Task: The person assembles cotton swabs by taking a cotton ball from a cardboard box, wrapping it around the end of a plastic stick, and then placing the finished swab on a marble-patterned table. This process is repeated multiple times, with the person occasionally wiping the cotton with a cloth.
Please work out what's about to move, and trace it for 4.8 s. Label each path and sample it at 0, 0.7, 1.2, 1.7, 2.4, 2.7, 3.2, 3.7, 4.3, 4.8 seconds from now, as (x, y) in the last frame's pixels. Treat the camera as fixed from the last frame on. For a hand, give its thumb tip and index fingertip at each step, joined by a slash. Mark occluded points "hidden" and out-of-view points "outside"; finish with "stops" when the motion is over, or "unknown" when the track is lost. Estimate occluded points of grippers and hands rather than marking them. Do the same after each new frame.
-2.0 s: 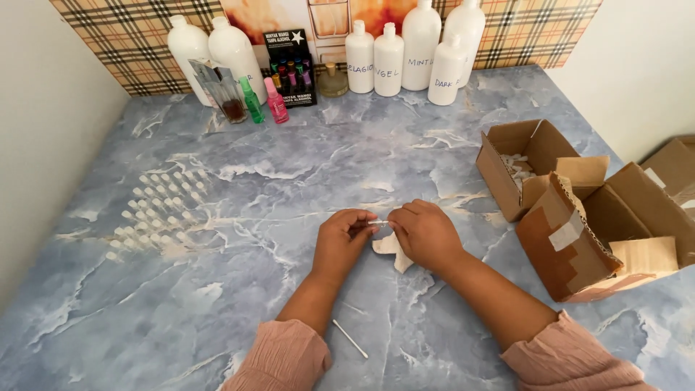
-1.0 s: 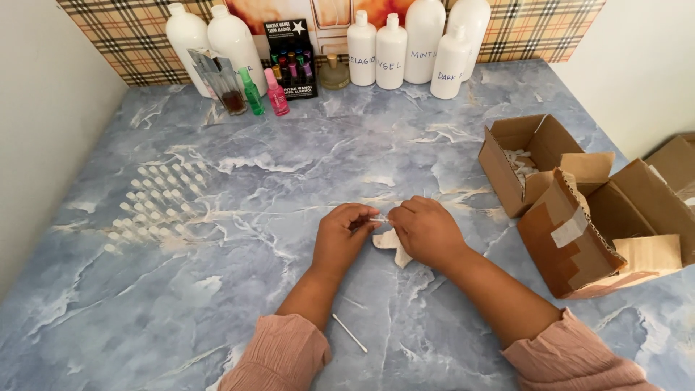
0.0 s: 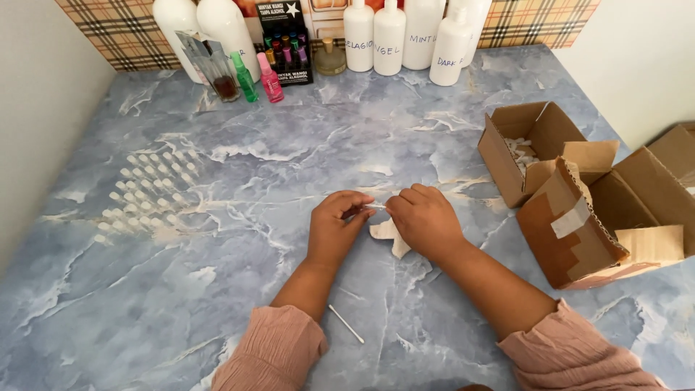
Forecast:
white cotton swab: (380, 206) (382, 204) (381, 206) (383, 203) (380, 207) (381, 208) (385, 203) (384, 209) (383, 209) (403, 187)
small clear glass vial: (366, 206) (366, 205) (366, 207) (365, 204) (366, 206) (367, 208) (369, 203) (371, 208) (370, 208) (347, 195)
left hand: (374, 210)/(371, 198) (374, 210)/(371, 197) (374, 211)/(371, 198) (371, 211)/(369, 197) (374, 212)/(371, 198) (374, 212)/(371, 198) (373, 211)/(372, 197) (376, 213)/(378, 200) (374, 213)/(375, 202) (357, 200)/(354, 189)
right hand: (389, 206)/(395, 209) (390, 204)/(391, 206) (390, 208)/(392, 208) (395, 204)/(394, 205) (389, 207)/(389, 208) (389, 208)/(388, 207) (399, 206)/(396, 208) (394, 206)/(391, 207) (392, 209)/(393, 208) (411, 188)/(411, 186)

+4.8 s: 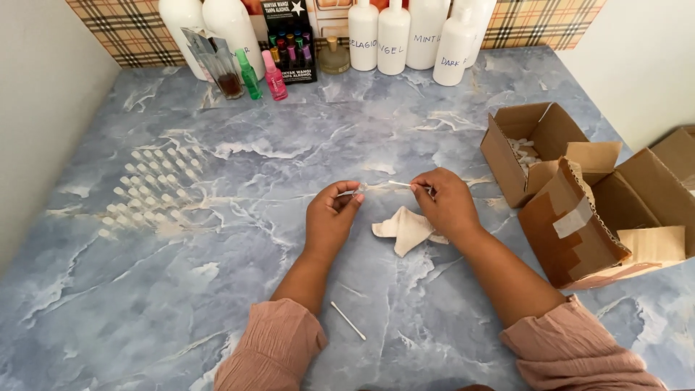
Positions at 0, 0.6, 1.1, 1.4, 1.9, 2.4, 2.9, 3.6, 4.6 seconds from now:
white cotton swab: (407, 185) hidden hidden hidden (384, 213) hidden hidden (393, 248) (393, 248)
small clear glass vial: (351, 192) (368, 192) (366, 187) (374, 196) (374, 196) (375, 196) hidden hidden hidden
left hand: (360, 198)/(358, 187) (369, 196)/(367, 183) (369, 194)/(363, 180) (373, 201)/(372, 190) (370, 202)/(369, 189) (371, 205)/(370, 188) (375, 231)/(352, 178) (485, 155)/(498, 91) (514, 155)/(515, 155)
right hand: (414, 187)/(414, 185) (377, 203)/(371, 179) (377, 185)/(366, 174) (382, 192)/(371, 182) (383, 205)/(375, 190) (381, 204)/(375, 186) (384, 226)/(406, 178) (472, 132)/(548, 52) (545, 164)/(542, 160)

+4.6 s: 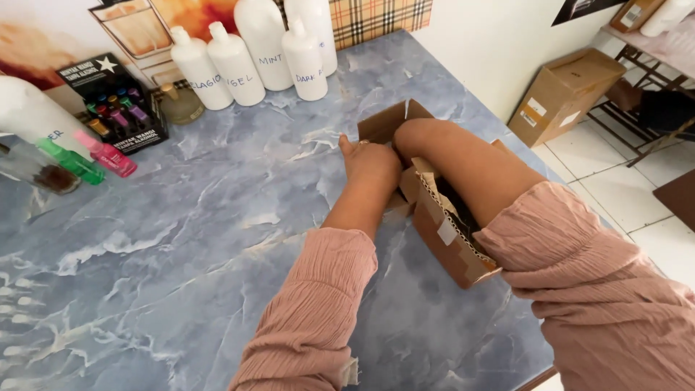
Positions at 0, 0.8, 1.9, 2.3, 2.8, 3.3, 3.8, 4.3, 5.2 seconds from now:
white cotton swab: (285, 322) (285, 322) (285, 322) (281, 315) (249, 310) (257, 304) (262, 302) (273, 298) (263, 338)
white spray cap with thin tube: hidden (365, 123) (251, 290) (241, 299) (234, 298) (249, 300) stops
small cream cloth: (350, 371) (350, 371) (350, 371) (350, 371) (350, 371) (350, 371) (350, 371) (350, 371) (328, 377)
left hand: (383, 169)/(388, 165) (366, 126)/(368, 121) (254, 300)/(251, 284) (243, 303)/(245, 286) (233, 303)/(237, 289) (251, 306)/(249, 292) (252, 305)/(251, 292) (252, 304)/(251, 287) (246, 308)/(227, 278)
right hand: (417, 165)/(415, 161) (380, 120)/(379, 126) (286, 306)/(278, 296) (296, 306)/(299, 304) (264, 298)/(260, 300) (265, 297)/(261, 295) (265, 298)/(263, 303) (268, 300)/(266, 300) (277, 386)/(267, 380)

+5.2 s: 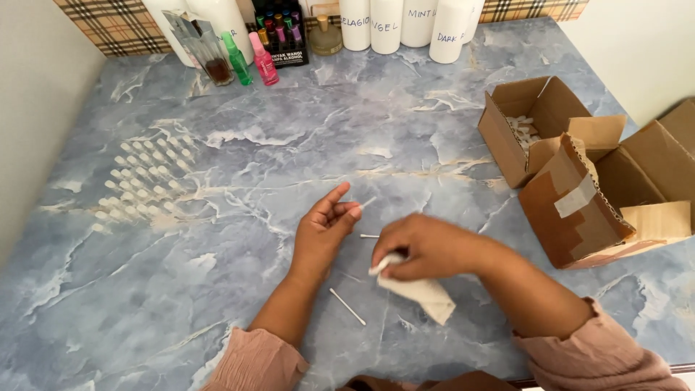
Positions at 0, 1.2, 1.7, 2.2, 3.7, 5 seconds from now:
small clear glass vial: hidden hidden hidden (371, 177) (363, 162) (360, 160)
white spray cap with thin tube: (359, 207) (366, 212) (365, 146) (373, 161) (377, 153) (354, 146)
small cream cloth: (418, 289) (396, 304) stops
left hand: (358, 212)/(344, 184) (365, 216)/(359, 187) (354, 147)/(354, 128) (372, 188)/(367, 165) (360, 169)/(349, 149) (358, 168)/(349, 150)
right hand: (383, 273)/(373, 268) (381, 223)/(378, 202) (375, 154)/(371, 138) (377, 167)/(370, 155) (379, 158)/(375, 146) (365, 169)/(364, 157)

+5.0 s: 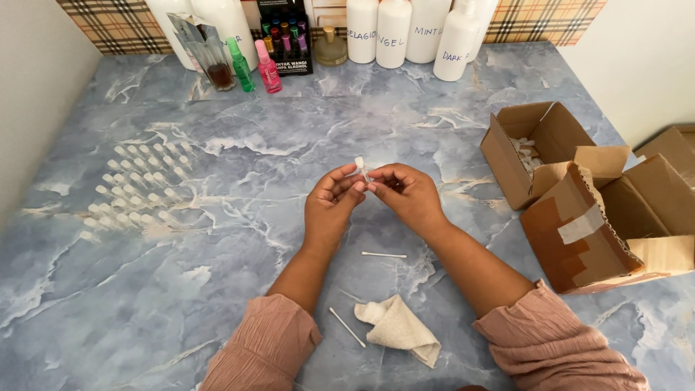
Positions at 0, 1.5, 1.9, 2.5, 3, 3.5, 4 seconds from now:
white spray cap with thin tube: (359, 163) (379, 174) (380, 177) (378, 179) (371, 171) (370, 169) (357, 156)
left hand: (363, 185)/(354, 166) (360, 183)/(357, 171) (367, 188)/(363, 173) (368, 188)/(368, 175) (367, 186)/(362, 175) (368, 188)/(361, 174) (354, 180)/(347, 162)
right hand: (369, 186)/(369, 174) (382, 169)/(382, 165) (380, 168)/(387, 170) (382, 170)/(387, 174) (370, 184)/(371, 174) (370, 183)/(370, 176) (360, 174)/(361, 165)

